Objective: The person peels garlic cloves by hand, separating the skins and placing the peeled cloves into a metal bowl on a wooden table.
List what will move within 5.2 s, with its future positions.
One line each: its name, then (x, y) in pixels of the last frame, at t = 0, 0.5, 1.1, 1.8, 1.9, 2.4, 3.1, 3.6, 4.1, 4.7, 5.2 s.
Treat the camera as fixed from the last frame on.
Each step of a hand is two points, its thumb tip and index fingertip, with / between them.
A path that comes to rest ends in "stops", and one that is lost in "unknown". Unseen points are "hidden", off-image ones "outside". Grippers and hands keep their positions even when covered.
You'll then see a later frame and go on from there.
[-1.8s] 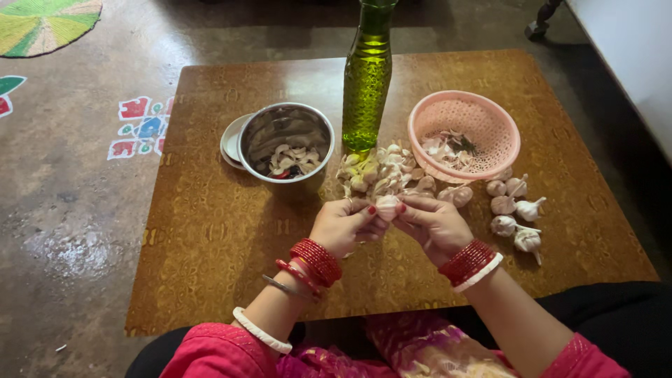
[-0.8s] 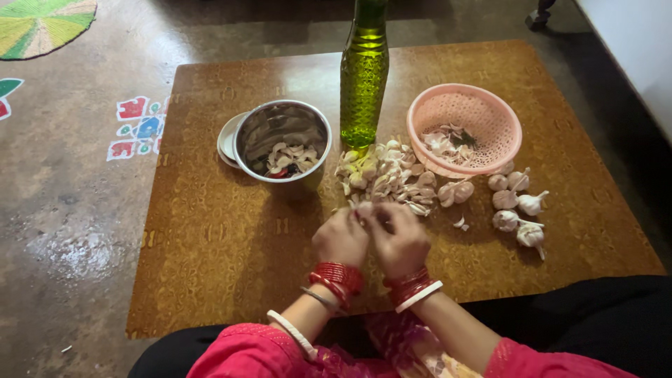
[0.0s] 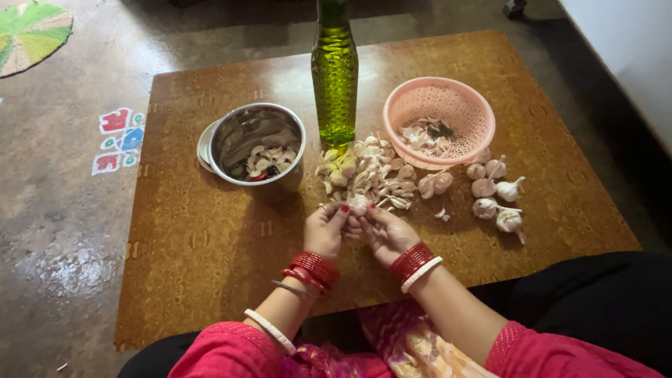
small garlic bulb: (358, 205) (403, 199) (391, 187) (402, 197) (402, 200) (355, 182) (358, 183) (378, 188) (383, 190) stops
left hand: (344, 206)/(350, 207) (355, 203)/(361, 203) (366, 199)/(367, 203) (385, 208)/(379, 178) (395, 211)/(399, 184) (357, 192)/(348, 178) (356, 193)/(351, 184) (375, 199)/(366, 183) (380, 201)/(377, 180) (381, 202)/(379, 189) (381, 203)/(365, 185)
right hand: (372, 207)/(365, 206) (415, 197)/(402, 195) (406, 183)/(400, 185) (418, 198)/(406, 193) (418, 199)/(404, 194) (390, 223)/(370, 206) (449, 141)/(432, 129) (390, 193)/(386, 182) (394, 199)/(392, 184) (395, 195)/(391, 190) (420, 183)/(402, 161)

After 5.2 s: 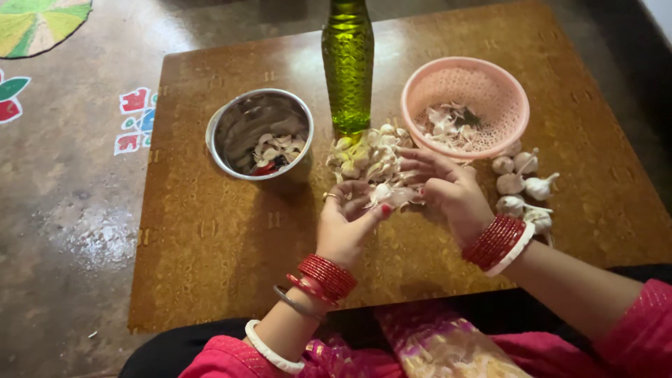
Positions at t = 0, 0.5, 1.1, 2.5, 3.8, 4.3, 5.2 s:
small garlic bulb: (382, 195) (383, 199) (379, 190) (380, 209) (381, 213) (391, 199) (388, 205)
left hand: (382, 206)/(366, 186) (388, 209)/(370, 193) (371, 198)/(369, 185) (375, 200)/(379, 216) (373, 195)/(384, 224) (387, 211)/(386, 188) (374, 207)/(379, 199)
right hand: (426, 186)/(407, 161) (394, 204)/(391, 192) (416, 184)/(397, 170) (391, 214)/(380, 204) (391, 209)/(388, 209) (408, 197)/(395, 208) (402, 205)/(394, 193)

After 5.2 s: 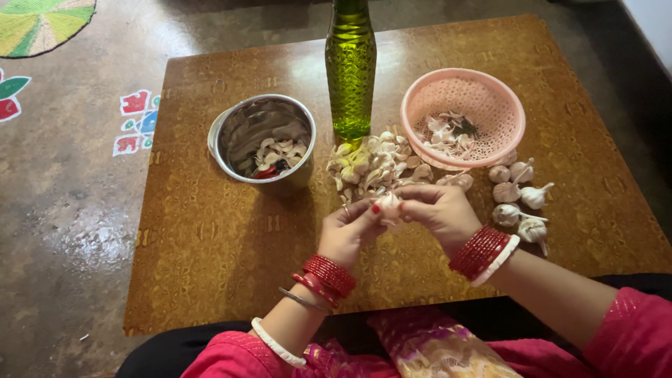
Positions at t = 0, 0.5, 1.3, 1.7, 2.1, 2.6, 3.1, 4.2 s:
small garlic bulb: (387, 207) (385, 201) (379, 201) (376, 202) (368, 202) (371, 201) (377, 209) (394, 195)
left hand: (374, 208)/(379, 201) (384, 207)/(375, 193) (364, 198)/(367, 196) (375, 204)/(371, 198) (365, 202)/(367, 196) (362, 199)/(367, 197) (381, 218)/(366, 189) (369, 198)/(382, 203)
right hand: (401, 208)/(393, 195) (398, 199)/(395, 193) (408, 201)/(396, 187) (400, 197)/(390, 190) (411, 194)/(403, 182) (392, 214)/(387, 205) (398, 201)/(388, 191) (401, 194)/(393, 187)

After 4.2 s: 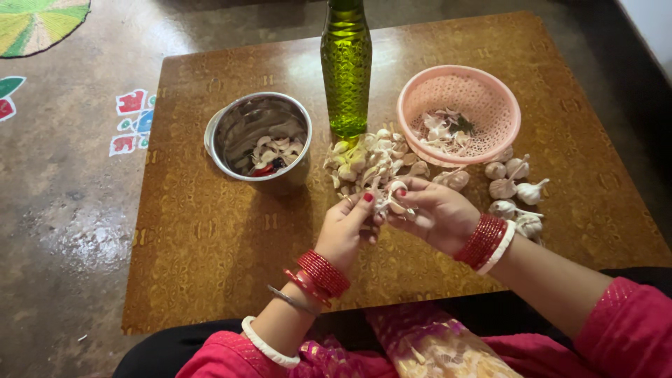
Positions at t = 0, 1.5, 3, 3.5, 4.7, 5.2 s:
left hand: (366, 197)/(378, 203) (369, 211)/(374, 206) (390, 222)/(393, 201) (384, 222)/(386, 217) (390, 227)/(395, 205) (392, 216)/(382, 219)
right hand: (397, 193)/(390, 187) (359, 124)/(353, 109) (408, 224)/(406, 205) (402, 218)/(393, 207) (401, 222)/(398, 215) (398, 223)/(392, 215)

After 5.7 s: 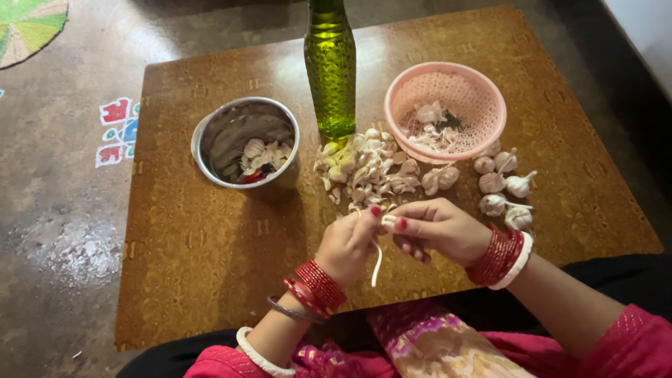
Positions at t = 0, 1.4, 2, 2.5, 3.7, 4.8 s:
left hand: (370, 213)/(380, 235) (327, 208)/(346, 207) (296, 200)/(300, 197) (287, 211)/(297, 213) (364, 188)/(355, 180) (348, 200)/(344, 194)
right hand: (400, 222)/(388, 234) (350, 244)/(328, 218) (364, 191)/(356, 179) (311, 295)/(311, 247) (418, 175)/(421, 182) (369, 197)/(372, 189)

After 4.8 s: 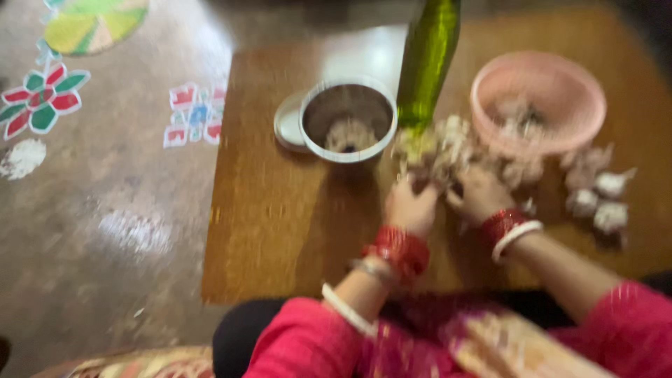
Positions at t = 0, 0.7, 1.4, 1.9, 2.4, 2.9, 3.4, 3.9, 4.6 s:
small garlic clove: hidden (457, 195) (458, 196) (450, 199) (444, 167) (358, 114) hidden hidden hidden
left hand: (436, 184)/(428, 179) (448, 195)/(451, 182) (452, 198)/(453, 194) (449, 205)/(448, 193) (440, 174)/(444, 160) (355, 112)/(361, 96) (368, 127)/(352, 89) (356, 127)/(333, 89) (437, 159)/(441, 128)
right hand: (449, 185)/(449, 178) (467, 200)/(460, 191) (473, 199)/(465, 197) (486, 191)/(476, 185) (486, 192)/(491, 185) (477, 196)/(475, 187) (402, 130)/(391, 108) (366, 121)/(364, 114) (451, 159)/(437, 151)

